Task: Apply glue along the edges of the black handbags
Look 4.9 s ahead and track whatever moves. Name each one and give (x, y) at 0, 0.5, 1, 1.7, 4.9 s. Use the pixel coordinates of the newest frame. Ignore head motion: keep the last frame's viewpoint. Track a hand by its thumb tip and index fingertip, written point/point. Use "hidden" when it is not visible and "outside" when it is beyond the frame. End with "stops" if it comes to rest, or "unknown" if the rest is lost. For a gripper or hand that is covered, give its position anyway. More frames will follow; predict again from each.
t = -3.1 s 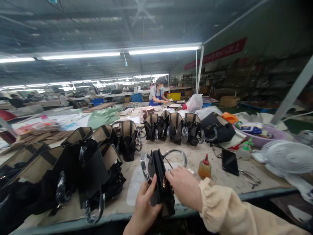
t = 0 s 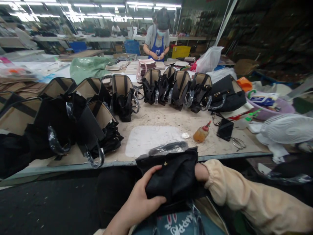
black handbag with plastic-wrapped handles: (169, 175) (165, 175) (160, 180) (150, 153) (151, 149)
left hand: (163, 201)/(159, 168) (152, 168)/(150, 161) outside/(169, 196) (159, 175)/(171, 175) (162, 161)/(165, 161)

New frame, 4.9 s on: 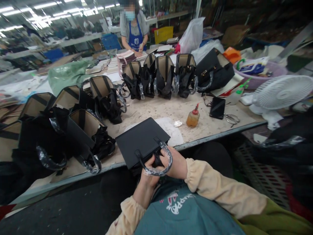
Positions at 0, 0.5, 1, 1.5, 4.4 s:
black handbag with plastic-wrapped handles: (143, 145) (143, 145) (143, 144) (136, 144) (143, 134)
amber glue bottle with red nozzle: (193, 118) (193, 118) (193, 118) (193, 118) (195, 149)
left hand: (157, 154)/(160, 153) (155, 153)/(158, 151) (154, 154)/(155, 154) (140, 156)/(138, 162) (143, 153)/(145, 162)
right hand: (155, 166)/(159, 162) (163, 160)/(163, 149) (157, 165)/(158, 161) (185, 146)/(183, 137) (193, 157)/(194, 146)

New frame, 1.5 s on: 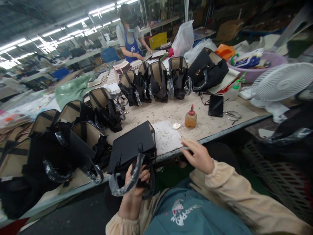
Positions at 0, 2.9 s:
black handbag with plastic-wrapped handles: (133, 151) (142, 140)
amber glue bottle with red nozzle: (191, 119) (189, 155)
left hand: (137, 163)/(135, 170) (142, 159)/(146, 169)
right hand: (182, 150)/(179, 140) (189, 161)/(189, 149)

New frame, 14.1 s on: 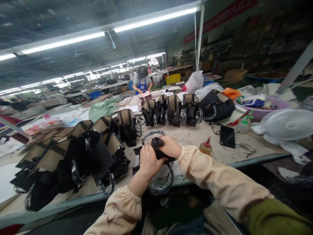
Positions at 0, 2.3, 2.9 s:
left hand: (166, 156)/(156, 143) (140, 152)/(138, 150) (150, 154)/(151, 149)
right hand: (158, 146)/(156, 146) (199, 155)/(199, 150) (170, 147)/(172, 146)

